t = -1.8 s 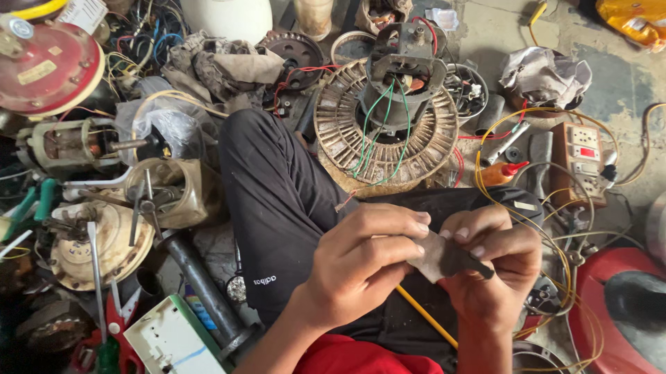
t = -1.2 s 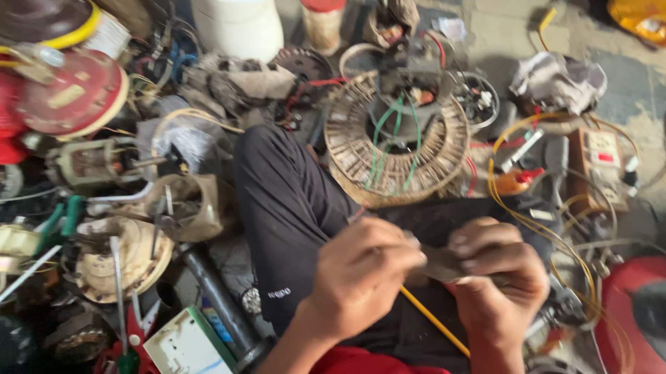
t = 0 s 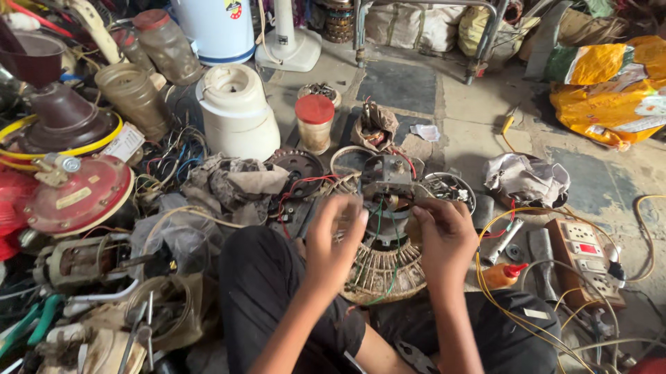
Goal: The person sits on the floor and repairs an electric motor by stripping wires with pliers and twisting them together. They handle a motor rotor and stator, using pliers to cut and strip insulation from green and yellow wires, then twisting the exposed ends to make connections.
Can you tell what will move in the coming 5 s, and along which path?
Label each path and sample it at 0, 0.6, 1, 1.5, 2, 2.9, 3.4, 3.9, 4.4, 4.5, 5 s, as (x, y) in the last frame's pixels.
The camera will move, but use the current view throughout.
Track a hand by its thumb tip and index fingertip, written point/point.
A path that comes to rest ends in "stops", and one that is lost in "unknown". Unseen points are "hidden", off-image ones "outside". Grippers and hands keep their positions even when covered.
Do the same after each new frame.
electric motor with green wires: (387, 197) (394, 195) (394, 198) (397, 187) (405, 183) (405, 187) (400, 186) (438, 256) outside stops
small piece of sandpaper: (414, 228) (422, 234) (427, 238) (466, 261) hidden hidden hidden hidden hidden hidden hidden
left hand: (362, 215)/(358, 206) (373, 142)/(393, 159) (385, 139)/(384, 166) (395, 126)/(397, 142) (403, 127)/(398, 149) (408, 132)/(405, 150) (369, 200)/(369, 176) (369, 278)/(383, 264) outside outside outside
right hand: (417, 212)/(422, 207) (408, 191)/(441, 187) (430, 212)/(454, 213) (478, 248)/(486, 236) (441, 169)/(448, 163) (420, 167)/(460, 135) (412, 171)/(421, 138) (462, 234)/(473, 197) (487, 363)/(485, 346) (488, 372)/(488, 347) outside/(507, 352)

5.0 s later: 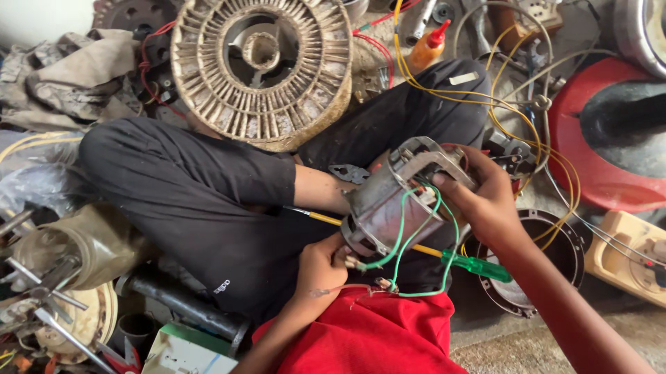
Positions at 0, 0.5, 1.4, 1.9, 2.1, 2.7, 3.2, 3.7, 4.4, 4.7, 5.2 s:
electric motor with green wires: (402, 199) (393, 214) (396, 218) (399, 192) (397, 212) (389, 191) (400, 217) (421, 151) (424, 133) (428, 125) (417, 139)
left hand: (343, 250)/(354, 238) (348, 257)/(360, 264) (348, 267)/(354, 273) (335, 236)/(336, 225) (348, 255)/(365, 262) (330, 233)/(332, 227) (360, 271)/(367, 284) (337, 190)/(338, 177) (354, 175)/(364, 170) (350, 145)/(360, 124) (355, 174)/(358, 185)
right hand: (436, 180)/(440, 150) (425, 194)/(425, 159) (430, 203)/(435, 162) (442, 178)/(445, 156) (430, 193)/(433, 162) (434, 184)/(438, 160) (437, 194)/(437, 160) (465, 150)/(475, 130) (470, 124)/(486, 95) (470, 128)/(482, 109) (463, 132)/(480, 101)

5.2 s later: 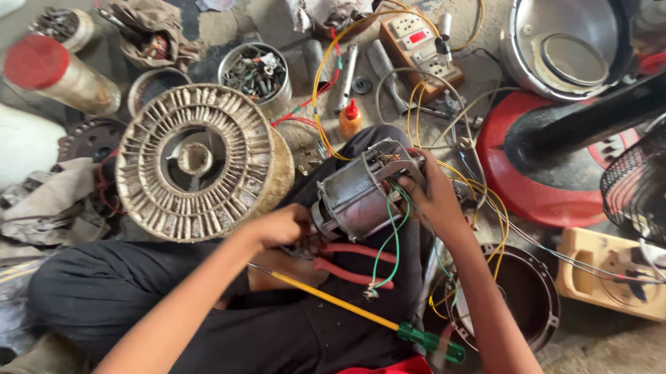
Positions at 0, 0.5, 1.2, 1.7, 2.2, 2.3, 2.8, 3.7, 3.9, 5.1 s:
left hand: (320, 232)/(326, 242) (309, 223)/(315, 220) (303, 218)/(308, 196) (305, 229)/(315, 223) (298, 215)/(307, 194) (299, 219)/(306, 206) (305, 217)/(311, 204) (301, 221)/(306, 206) (313, 224)/(321, 239) (297, 234)/(299, 211)
right hand: (403, 180)/(411, 150) (405, 177)/(412, 154) (411, 175)/(413, 161) (399, 177)/(411, 156) (409, 181)/(417, 162) (406, 178)/(418, 157) (403, 177)/(412, 158) (398, 177)/(407, 151) (405, 188)/(413, 155) (401, 179)/(412, 160)

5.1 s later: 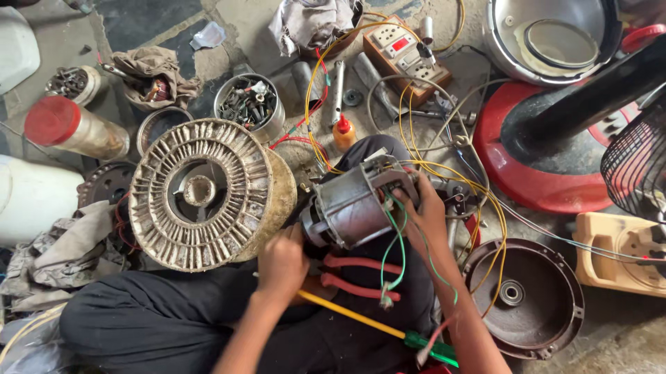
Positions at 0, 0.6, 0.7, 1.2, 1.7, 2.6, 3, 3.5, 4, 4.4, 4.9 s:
electric motor with green wires: (358, 203) (360, 218) (358, 219) (358, 212) (368, 221) (355, 206) (358, 213) (349, 201) (357, 211) (351, 206) (351, 205)
left hand: (299, 252)/(298, 229) (307, 262)/(320, 275) (313, 265)/(323, 275) (309, 251)/(311, 245) (322, 268)/(322, 280) (306, 252)/(316, 254) (316, 257)/(322, 265) (292, 251)/(291, 235) (307, 254)/(318, 263) (298, 258)/(301, 243) (292, 241)/(291, 234)
right hand: (394, 188)/(404, 168) (396, 204)/(399, 170) (394, 204)/(397, 171) (394, 202)/(401, 169) (396, 203)/(397, 170) (387, 189)/(396, 164) (386, 197)/(389, 165) (385, 191)/(393, 166) (386, 193)/(391, 165) (384, 193)/(392, 165) (392, 188)/(392, 180)

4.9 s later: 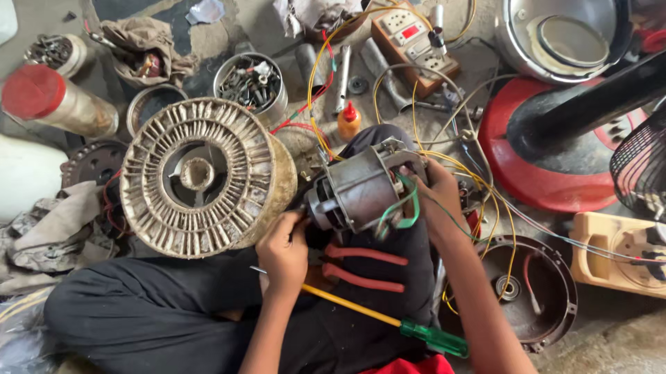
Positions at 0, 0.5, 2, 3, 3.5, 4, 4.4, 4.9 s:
electric motor with green wires: (362, 187) (358, 190) (352, 199) (352, 192) (354, 192) (355, 190) (355, 185) (366, 187)
small piece of sandpaper: hidden (407, 214) hidden (495, 237) hidden hidden hidden (453, 214)
left hand: (301, 221)/(301, 213) (302, 223)/(302, 218) (296, 214)/(306, 232) (300, 206)/(309, 224) (302, 204)/(315, 220) (300, 206)/(311, 222) (301, 198)/(313, 216) (306, 201)/(318, 219)
right hand: (403, 171)/(403, 163) (406, 194)/(425, 175) (390, 218)/(390, 157) (509, 246)/(535, 235) (453, 275)/(509, 289) (486, 218)/(489, 209) (433, 228)/(429, 208) (457, 221)/(453, 207)

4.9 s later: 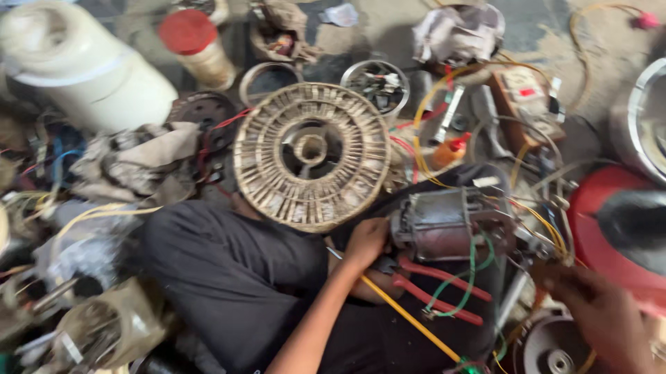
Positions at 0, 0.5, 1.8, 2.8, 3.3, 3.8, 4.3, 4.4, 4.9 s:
electric motor with green wires: (450, 223) (447, 217) (449, 210) (450, 208) (448, 206) (449, 206) (451, 210) (453, 213) (454, 221)
small piece of sandpaper: (541, 276) (643, 298) (509, 231) (507, 226) (510, 222) (514, 213) (510, 210) (512, 211) (515, 218)
left hand: (386, 218)/(390, 239) (388, 215)/(396, 232) (391, 216)/(397, 233) (396, 217)/(396, 235) (396, 216)/(396, 235) (397, 219)/(401, 232) (394, 233)/(400, 237) (388, 237)/(397, 239) (390, 241)/(397, 260)
right hand: (546, 284)/(541, 269) (663, 311)/(637, 294) (499, 224)/(510, 219) (502, 219)/(510, 210) (500, 213)/(513, 209) (495, 205)/(531, 195) (494, 215)/(498, 175) (494, 215)/(499, 175) (503, 224)/(504, 183)

